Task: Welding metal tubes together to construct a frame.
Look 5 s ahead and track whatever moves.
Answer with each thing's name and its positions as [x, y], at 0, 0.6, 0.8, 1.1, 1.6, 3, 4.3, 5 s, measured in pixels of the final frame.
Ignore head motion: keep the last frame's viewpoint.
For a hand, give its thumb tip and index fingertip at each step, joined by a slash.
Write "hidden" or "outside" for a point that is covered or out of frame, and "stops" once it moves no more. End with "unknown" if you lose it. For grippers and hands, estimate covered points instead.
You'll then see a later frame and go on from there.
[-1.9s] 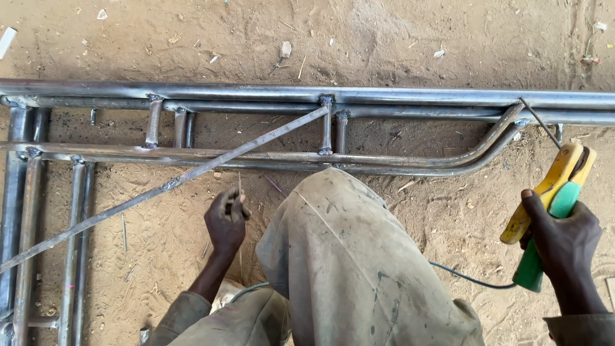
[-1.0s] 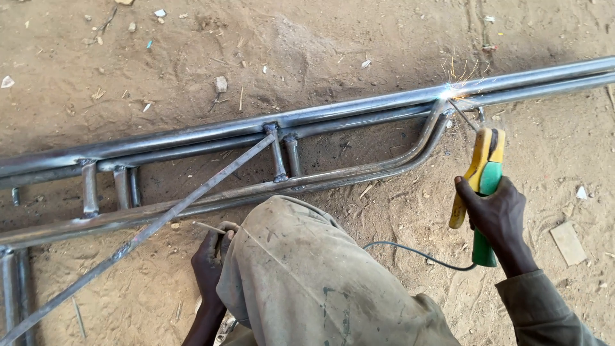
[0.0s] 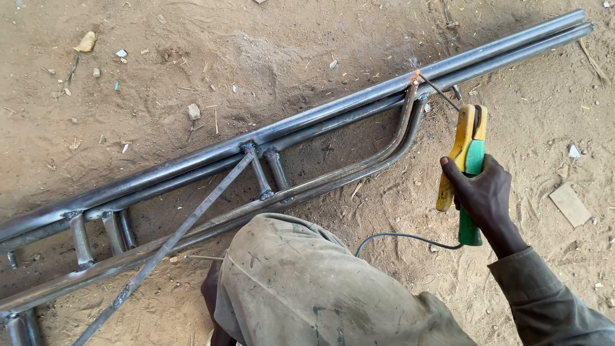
yellow and green electrode holder: [468, 163] [483, 168] [482, 165] [484, 165] [491, 166] [465, 166] stops
thin welding rod: [205, 258] [311, 91] [396, 78] [410, 82] [411, 91] [409, 91] [406, 91] [411, 92]
left hand: [237, 317]/[240, 309] [255, 154]/[268, 119] [342, 124]/[358, 101] [382, 120]/[382, 111] [382, 119]/[382, 119] [382, 104]/[381, 110] [383, 100]/[382, 103] [388, 102]/[387, 105]
right hand: [444, 160]/[465, 175] [459, 159]/[477, 176] [462, 159]/[481, 177] [462, 157]/[479, 175] [470, 156]/[482, 177] [444, 162]/[467, 173] [431, 164]/[465, 172] [434, 161]/[468, 170]

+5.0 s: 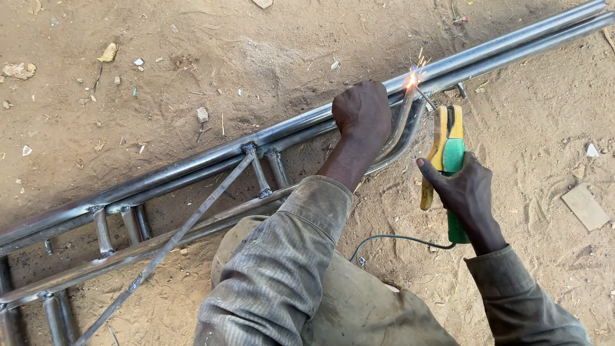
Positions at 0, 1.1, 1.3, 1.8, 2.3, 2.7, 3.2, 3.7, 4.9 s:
left hand: [372, 104]/[372, 106] [376, 105]/[376, 110] [376, 106]/[376, 109] [378, 104]/[378, 109] [378, 103]/[380, 109] stops

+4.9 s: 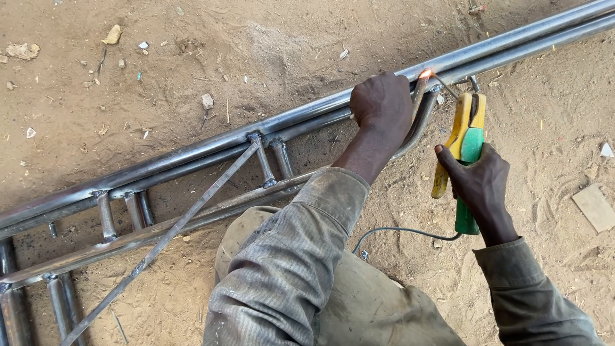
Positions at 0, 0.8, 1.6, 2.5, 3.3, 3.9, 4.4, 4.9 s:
right hand: [438, 148]/[467, 164] [439, 144]/[460, 161] [438, 144]/[459, 158] [436, 144]/[459, 161] [440, 138]/[455, 157] [444, 136]/[454, 155] [445, 134]/[450, 157] [438, 138]/[451, 158]

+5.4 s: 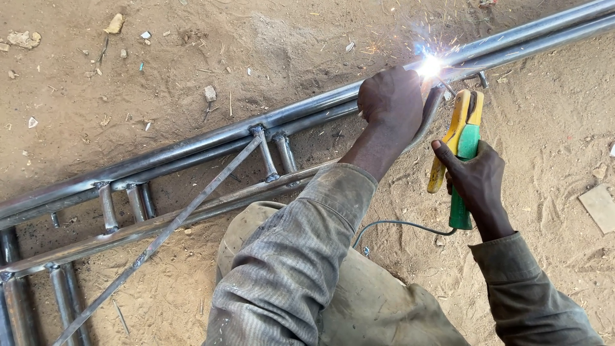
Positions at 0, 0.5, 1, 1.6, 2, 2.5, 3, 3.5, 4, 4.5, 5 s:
yellow and green electrode holder: [462, 148] [458, 149] [455, 149] [456, 148] [456, 149] [457, 146] [460, 147] [460, 147] [415, 184] [347, 209] [336, 218]
thin welding rod: hidden hidden hidden hidden hidden hidden hidden hidden [246, 63] [167, 201] [198, 225]
left hand: [414, 91]/[408, 98] [405, 95]/[399, 97] [420, 95]/[406, 99] [399, 95]/[403, 99] [409, 94]/[401, 101] [412, 96]/[403, 101] [406, 93]/[404, 99] [413, 112]/[413, 113] [204, 97]/[217, 91] [105, 259]/[127, 231] [154, 275]/[170, 261]
right hand: [433, 141]/[457, 158] [429, 144]/[458, 161] [423, 150]/[458, 163] [425, 148]/[460, 160] [426, 147]/[459, 161] [427, 145]/[461, 159] [430, 143]/[461, 158] [430, 141]/[455, 159] [396, 191]/[414, 200] [333, 227]/[362, 221] [322, 235]/[352, 228]

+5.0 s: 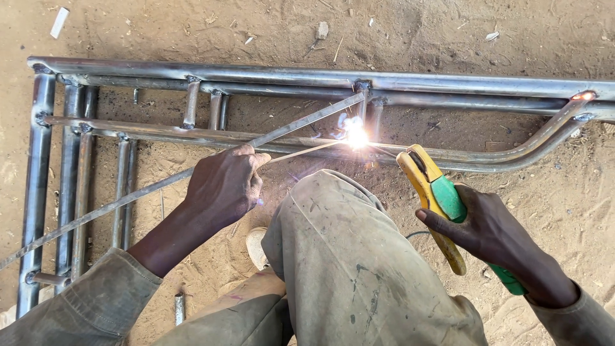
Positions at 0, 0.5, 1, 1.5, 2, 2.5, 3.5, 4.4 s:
yellow and green electrode holder: [442, 204] [452, 224] [432, 223] [429, 221] [441, 224] [425, 162] stops
thin welding rod: [301, 152] [302, 152] [300, 154] [301, 152] [301, 151] [302, 152] [299, 153] [294, 166]
left hand: [246, 181]/[262, 175] [249, 178]/[259, 167] [249, 176]/[251, 179] [251, 175]/[251, 177] [253, 175]/[255, 172] [252, 173]/[256, 171] [250, 182]/[256, 175] [247, 201]/[251, 195]
right hand: [421, 215]/[453, 221] [432, 242]/[463, 240] [412, 236]/[439, 234] [410, 232]/[436, 232] [418, 237]/[451, 243] [400, 163]/[430, 172] [400, 162]/[423, 174] [399, 162]/[418, 172]

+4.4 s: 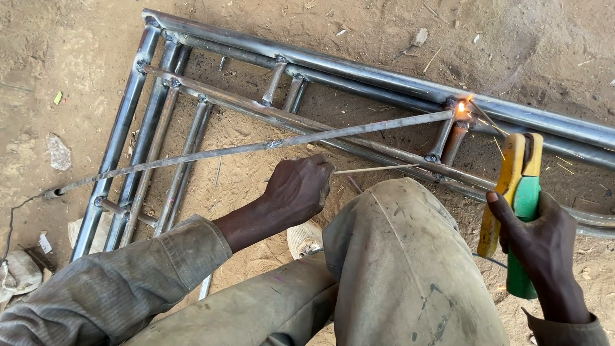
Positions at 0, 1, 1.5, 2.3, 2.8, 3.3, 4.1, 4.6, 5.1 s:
yellow and green electrode holder: [519, 204] [514, 197] [514, 197] [512, 198] [511, 200] [513, 205] [432, 155] [308, 214] [226, 254]
thin welding rod: [373, 169] [356, 138] [357, 136] [342, 138] [340, 140] [325, 134] [211, 220] hidden hidden
left hand: [317, 191]/[322, 186] [306, 159]/[305, 157] [307, 158]/[308, 156] [301, 158]/[302, 158] [298, 157]/[301, 159] [279, 160]/[275, 171] [219, 277]/[214, 262] outside outside
right hand: [490, 195]/[506, 212] [481, 192]/[511, 208] [482, 191]/[510, 210] [480, 189]/[505, 210] [478, 191]/[506, 212] [483, 195]/[500, 226] [409, 164]/[429, 172] [312, 235]/[311, 219] [242, 272]/[245, 263]

